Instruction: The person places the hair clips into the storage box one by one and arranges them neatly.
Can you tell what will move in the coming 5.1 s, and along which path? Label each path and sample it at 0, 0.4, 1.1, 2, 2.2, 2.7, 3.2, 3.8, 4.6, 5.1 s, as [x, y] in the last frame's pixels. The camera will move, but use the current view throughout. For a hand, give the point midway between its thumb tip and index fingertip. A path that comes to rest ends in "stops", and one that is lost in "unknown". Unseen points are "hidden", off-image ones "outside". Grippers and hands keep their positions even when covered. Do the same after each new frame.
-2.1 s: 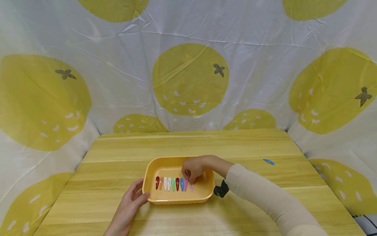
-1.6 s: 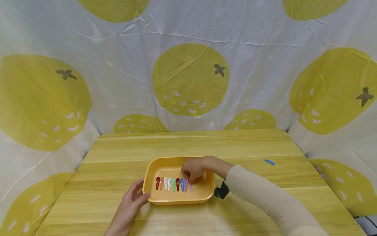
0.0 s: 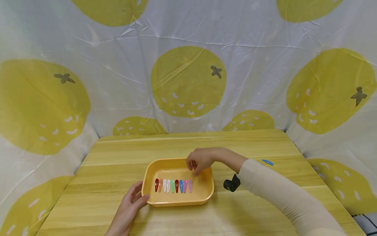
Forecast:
blue hair clip: [267, 162] [267, 162] [267, 162] [267, 162] [267, 162] [267, 162] [267, 161] [267, 161] [263, 155] [253, 156]
right hand: [190, 174] [194, 170] [204, 162] [234, 150] [238, 150] [255, 153] [267, 163] [267, 164] [262, 159] [252, 156]

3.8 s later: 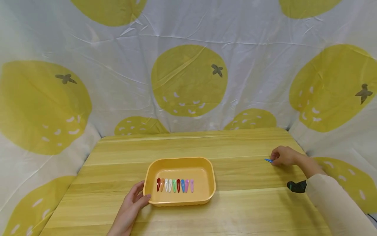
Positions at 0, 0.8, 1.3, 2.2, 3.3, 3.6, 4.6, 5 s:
blue hair clip: [269, 161] [265, 155] [255, 155] [238, 152] [222, 153] [217, 153] [200, 164] [196, 174]
right hand: [269, 164] [264, 158] [254, 156] [236, 153] [219, 151] [213, 152] [196, 161] [191, 170]

